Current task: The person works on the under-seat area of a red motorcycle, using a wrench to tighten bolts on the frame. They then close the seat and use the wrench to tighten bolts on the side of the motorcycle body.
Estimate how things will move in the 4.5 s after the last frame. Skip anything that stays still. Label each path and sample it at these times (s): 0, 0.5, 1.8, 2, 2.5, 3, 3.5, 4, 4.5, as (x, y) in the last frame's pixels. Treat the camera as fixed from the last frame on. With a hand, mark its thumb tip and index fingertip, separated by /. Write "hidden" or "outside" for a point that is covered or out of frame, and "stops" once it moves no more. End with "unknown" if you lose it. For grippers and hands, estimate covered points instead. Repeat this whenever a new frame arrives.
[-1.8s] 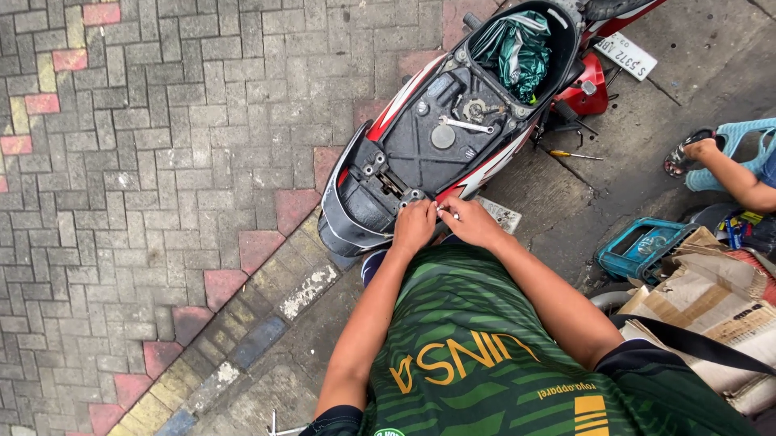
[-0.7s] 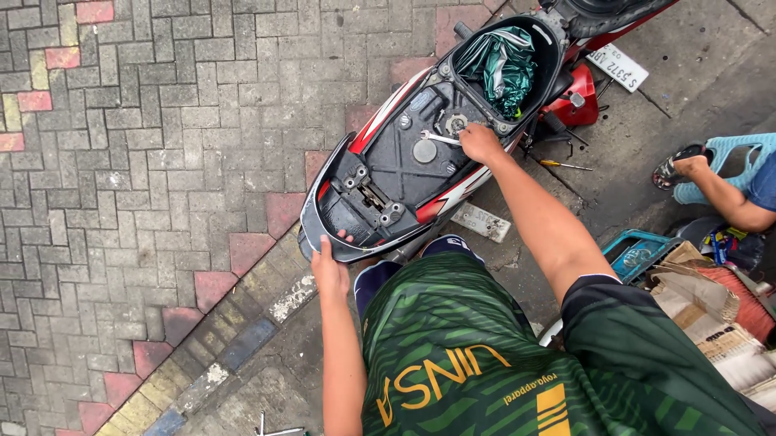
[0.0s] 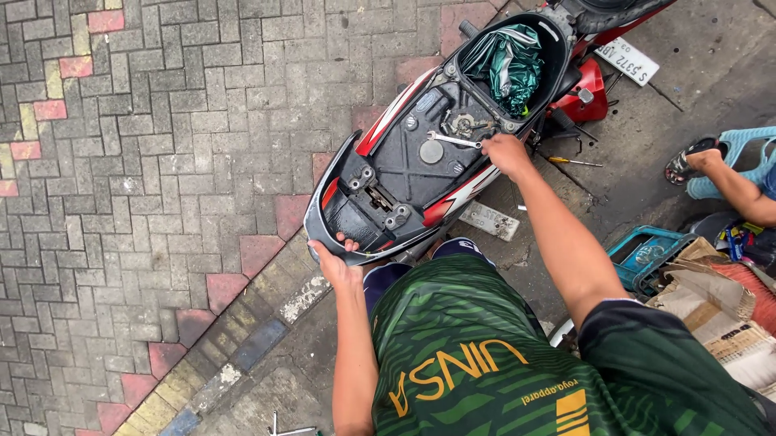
dark grey U-shaped grab rail: (321, 237) (356, 191) (384, 178) (382, 179) (391, 188) stops
long silver ring wrench: hidden hidden (541, 292) (541, 289) (528, 266) (405, 257) (366, 379) (420, 364) (478, 260)
left hand: (309, 241)/(330, 237) (345, 192)/(366, 190) (379, 172)/(387, 177) (390, 175)/(385, 179) (411, 221)/(408, 212) (415, 281)/(421, 270) (373, 378)/(386, 350) (389, 360)/(396, 347) (458, 249)/(480, 249)
right hand: (483, 142)/(482, 153) (513, 224)/(511, 230) (514, 244)/(513, 252) (513, 242)/(513, 250) (483, 216)/(488, 224) (390, 276)/(392, 262) (395, 410)/(393, 380) (437, 382)/(443, 379) (511, 283)/(515, 273)

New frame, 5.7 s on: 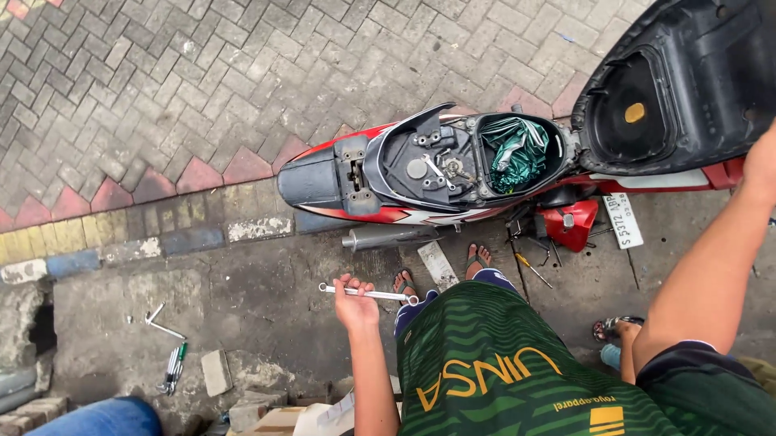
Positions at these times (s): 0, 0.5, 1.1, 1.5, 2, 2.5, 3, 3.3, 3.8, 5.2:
long silver ring wrench: (369, 294) (379, 276) (380, 310) (382, 311) (389, 306) (388, 293) (428, 246) (512, 209) (643, 199) (658, 205)
black motorcycle seat: hidden (617, 69) (467, 147) (465, 146) (465, 147) (461, 149) (453, 149) stops
left hand: (337, 280)/(348, 278) (344, 261)/(360, 257) (351, 298)/(356, 292) (353, 299)/(359, 292) (357, 292)/(366, 285) (334, 290)/(365, 268) (398, 234)/(427, 228) (508, 212)/(507, 203) (386, 203)/(375, 217) (397, 181)/(385, 193)

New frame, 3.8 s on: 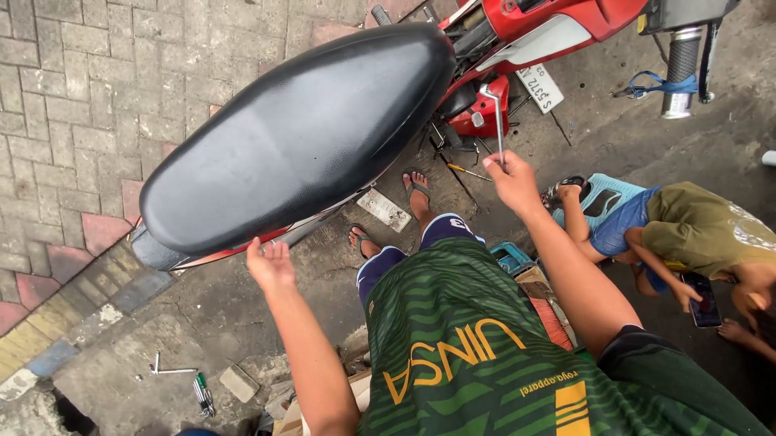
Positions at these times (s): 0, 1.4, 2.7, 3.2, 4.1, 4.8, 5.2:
long silver ring wrench: (498, 127) (510, 135) (407, 116) (470, 152) (554, 89) (405, 192) (306, 256)
small silver open-end wrench: (286, 171) (286, 171) (286, 171) (286, 171) (276, 155) (254, 193) (176, 275)
black motorcycle seat: (297, 139) (291, 140) (394, 76) (456, 37) outside (385, 34) (276, 136)
left hand: (255, 235)/(259, 245) (243, 222)/(246, 226) (340, 184)/(341, 137) (305, 162)/(304, 158) (297, 151)/(291, 165) (259, 191)/(260, 196) (199, 265)/(188, 265)
right hand: (487, 164)/(486, 164) (492, 171)/(491, 173) (379, 147)/(429, 95) (446, 105)/(488, 56) (520, 45)/outside (391, 154)/(428, 106) (298, 225)/(294, 193)

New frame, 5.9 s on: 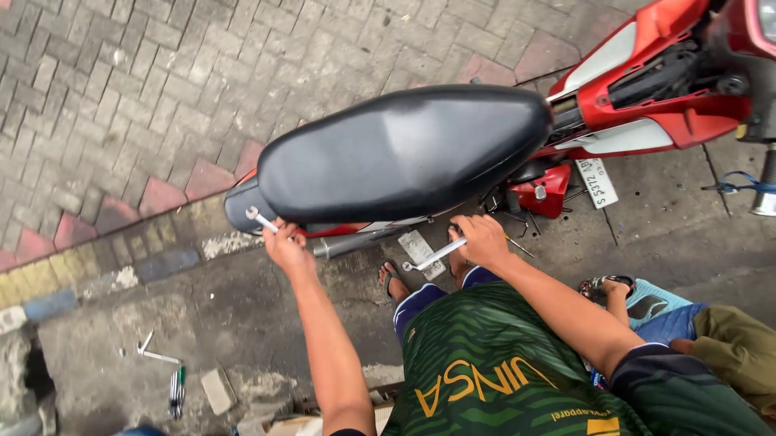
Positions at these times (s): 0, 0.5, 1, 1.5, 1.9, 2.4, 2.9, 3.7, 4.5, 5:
long silver ring wrench: (439, 254) (492, 254) (478, 228) (470, 213) (467, 236) (412, 283) (382, 288) (401, 287) (404, 281) (495, 321)
small silver open-end wrench: (270, 225) (273, 225) (283, 238) (445, 225) (445, 232) (398, 278) (356, 284) (384, 265) (371, 286) (327, 276)
left hand: (289, 226)/(279, 222) (294, 230)/(287, 228) (307, 238)/(300, 231) (448, 232)/(454, 224) (444, 236)/(452, 244) (391, 281)/(391, 292) (351, 289)/(351, 301) (397, 272)/(389, 269) (382, 295)/(372, 295) (338, 289)/(328, 292)
right hand: (451, 229)/(453, 221) (513, 245)/(516, 239) (497, 237)/(496, 233) (485, 227)/(481, 230) (480, 255)/(483, 259) (416, 299)/(421, 307) (395, 306)/(403, 317) (405, 311)/(406, 315) (405, 304)/(406, 298) (487, 315)/(486, 323)

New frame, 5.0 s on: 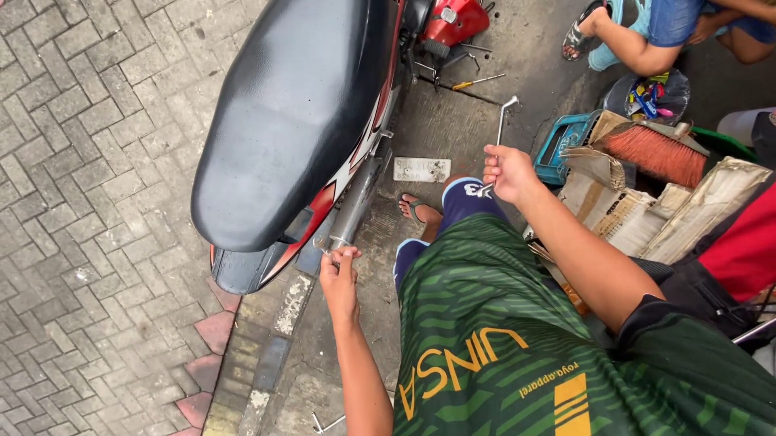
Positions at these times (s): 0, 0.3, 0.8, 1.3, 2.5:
long silver ring wrench: (498, 143) (503, 141) (462, 208) (437, 194) (445, 176)
small silver open-end wrench: (330, 252) (347, 272) (357, 214) (401, 189) (415, 177)
left hand: (348, 252)/(342, 262) (361, 264)/(367, 274) (368, 218)/(368, 231) (407, 194)/(409, 201) (417, 180)/(416, 188)
right hand: (487, 146)/(493, 153) (497, 148)/(492, 149) (466, 212)/(455, 213) (443, 194)/(435, 200) (445, 178)/(449, 175)

